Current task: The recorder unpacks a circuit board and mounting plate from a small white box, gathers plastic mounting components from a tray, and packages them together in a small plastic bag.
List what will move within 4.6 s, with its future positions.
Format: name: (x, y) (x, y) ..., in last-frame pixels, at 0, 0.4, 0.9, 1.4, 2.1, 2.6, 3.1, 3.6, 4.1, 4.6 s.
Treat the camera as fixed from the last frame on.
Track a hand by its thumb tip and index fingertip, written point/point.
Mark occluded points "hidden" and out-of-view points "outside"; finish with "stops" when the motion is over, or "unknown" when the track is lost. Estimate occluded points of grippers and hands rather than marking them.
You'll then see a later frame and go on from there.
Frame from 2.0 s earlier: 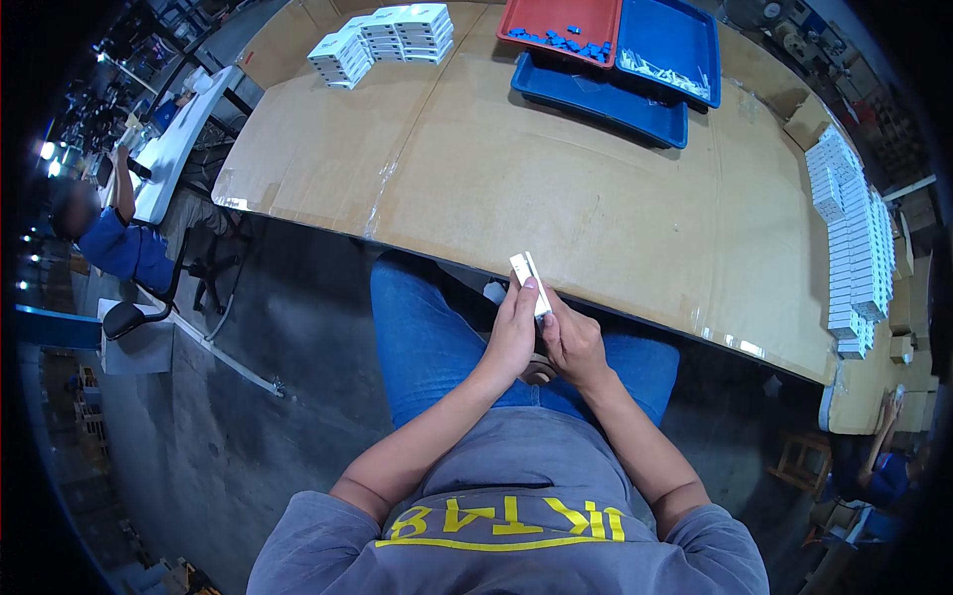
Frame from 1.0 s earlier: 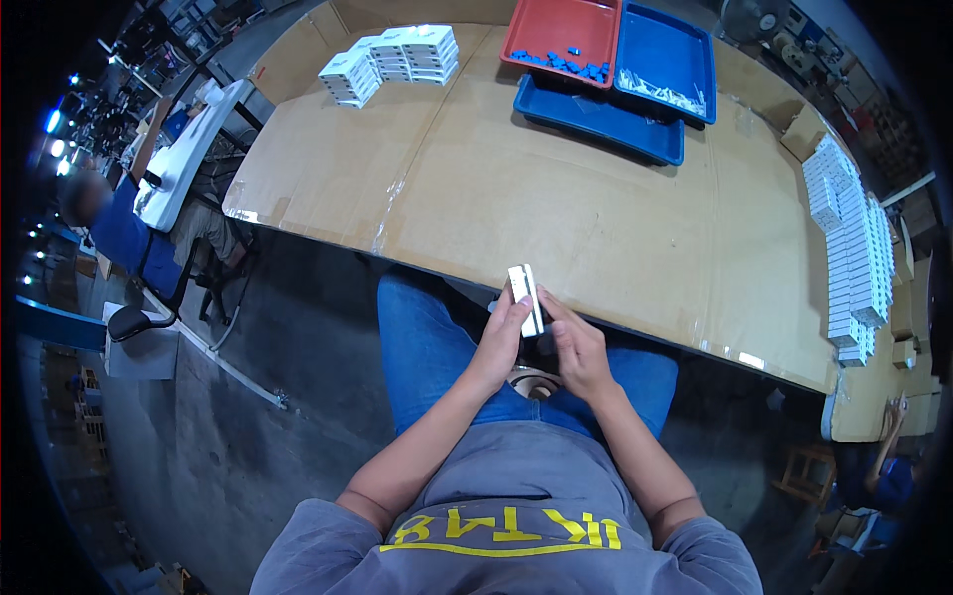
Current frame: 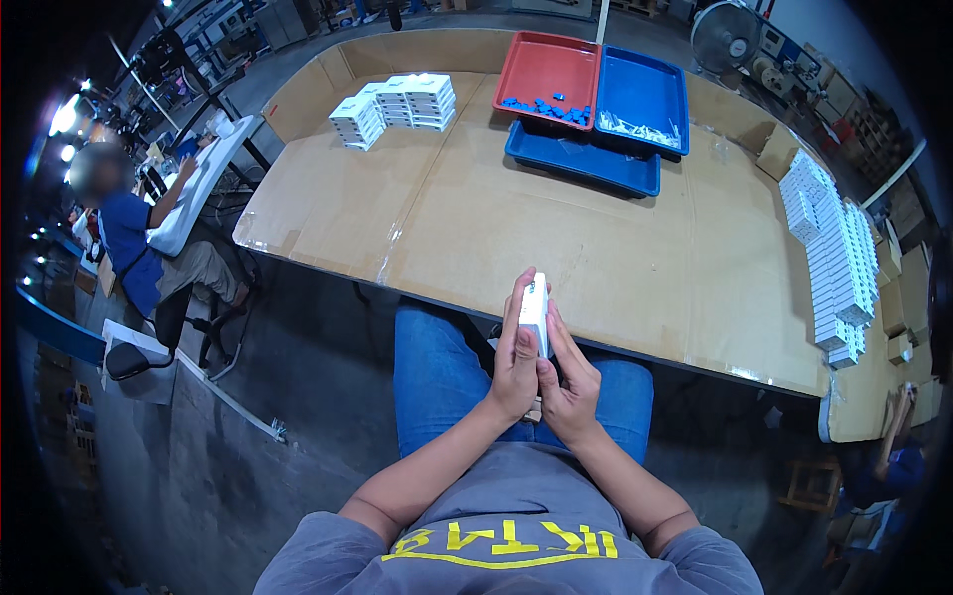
small white box base with contents: (532, 312) (537, 323) (534, 323) (536, 340) (524, 337) (527, 323) (527, 330) (535, 338) (543, 313) (520, 306)
small white box lid: (539, 314) (544, 325) (543, 324) (542, 339) (529, 336) (534, 323) (536, 329) (543, 338) (552, 312) (531, 306)
left hand: (522, 335)/(524, 274) (526, 351)/(534, 287) (526, 353)/(527, 283) (553, 358)/(527, 291) (519, 353)/(522, 299) (519, 342)/(521, 285) (503, 298)/(541, 303) (519, 302)/(557, 316) (551, 314)/(543, 286) (523, 303)/(532, 296)
right hand: (533, 359)/(547, 316) (543, 368)/(551, 328) (548, 370)/(549, 328) (543, 349)/(545, 315) (530, 345)/(535, 309) (538, 329)/(539, 301) (531, 362)/(540, 302) (524, 369)/(545, 309) (577, 309)/(554, 289) (538, 336)/(541, 301)

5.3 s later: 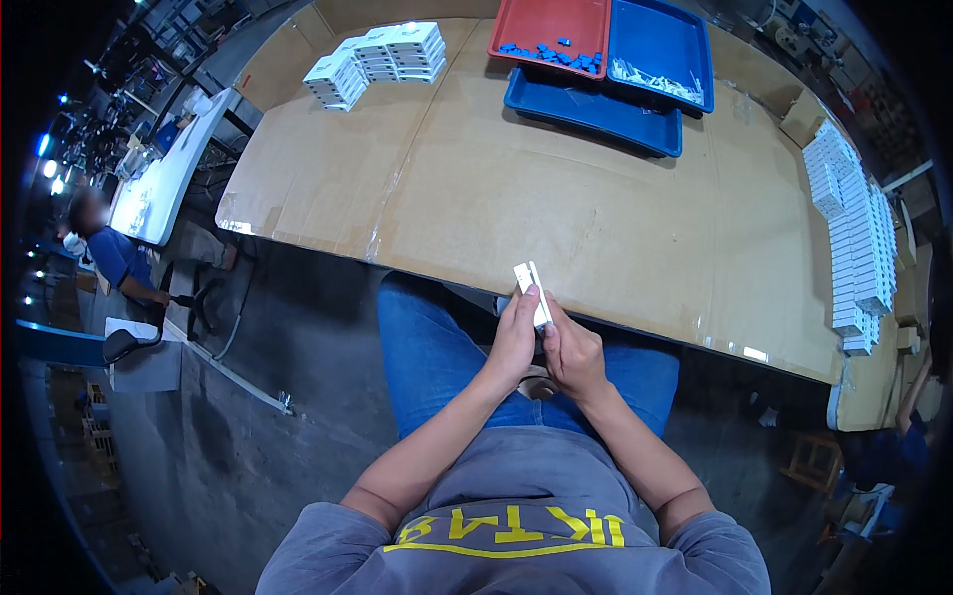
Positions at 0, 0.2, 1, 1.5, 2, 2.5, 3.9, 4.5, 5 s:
small white box base with contents: (529, 292) (524, 292) (546, 294) (526, 287) (529, 296) (539, 301) (527, 312) (549, 337) (532, 255)
small white box lid: (541, 293) (534, 294) (552, 293) (533, 289) (538, 297) (545, 299) (537, 309) (559, 336) (614, 245)
left hand: (528, 285)/(549, 299) (523, 290)/(543, 298) (552, 326)/(520, 243) (520, 289)/(516, 246) (513, 321)/(522, 253) (546, 335)/(522, 250) (510, 285)/(540, 275) (533, 296)/(574, 310) (509, 242)/(522, 219)
right hand: (547, 325)/(551, 294) (545, 325)/(546, 292) (572, 292)/(559, 282) (531, 327)/(540, 286) (540, 337)/(545, 294) (561, 302)/(548, 277) (535, 342)/(551, 278) (537, 373)/(554, 301) (605, 264)/(621, 255)

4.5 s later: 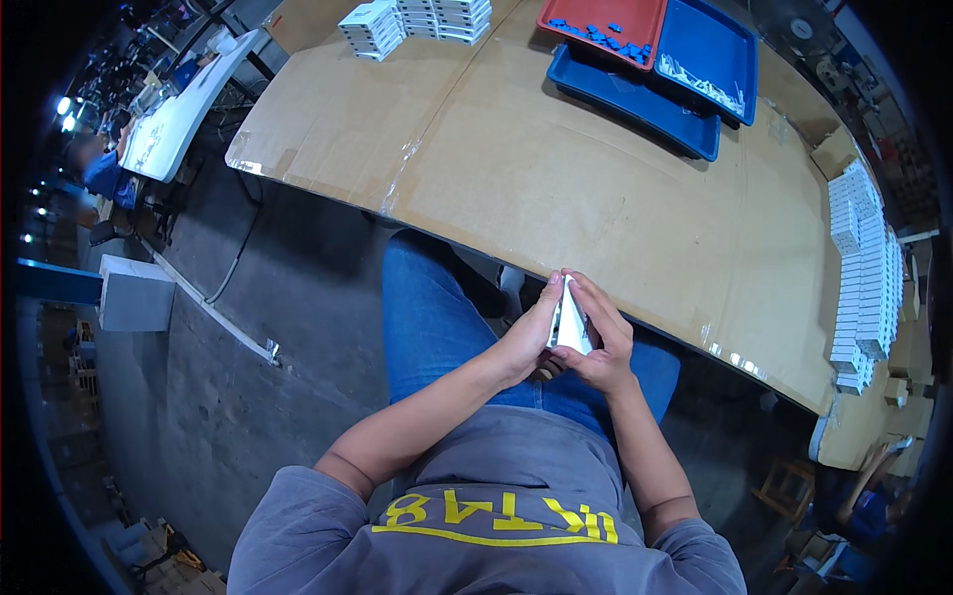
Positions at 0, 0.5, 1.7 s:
small white box base with contents: (563, 318) (554, 232) (578, 172)
small white box lid: (573, 318) (639, 235) (646, 206)
left hand: (550, 274)/(588, 294) (533, 215)/(549, 194) (589, 220)/(582, 188)
right hand: (546, 354)/(573, 282) (626, 253)/(644, 247) (674, 126)/(677, 124)

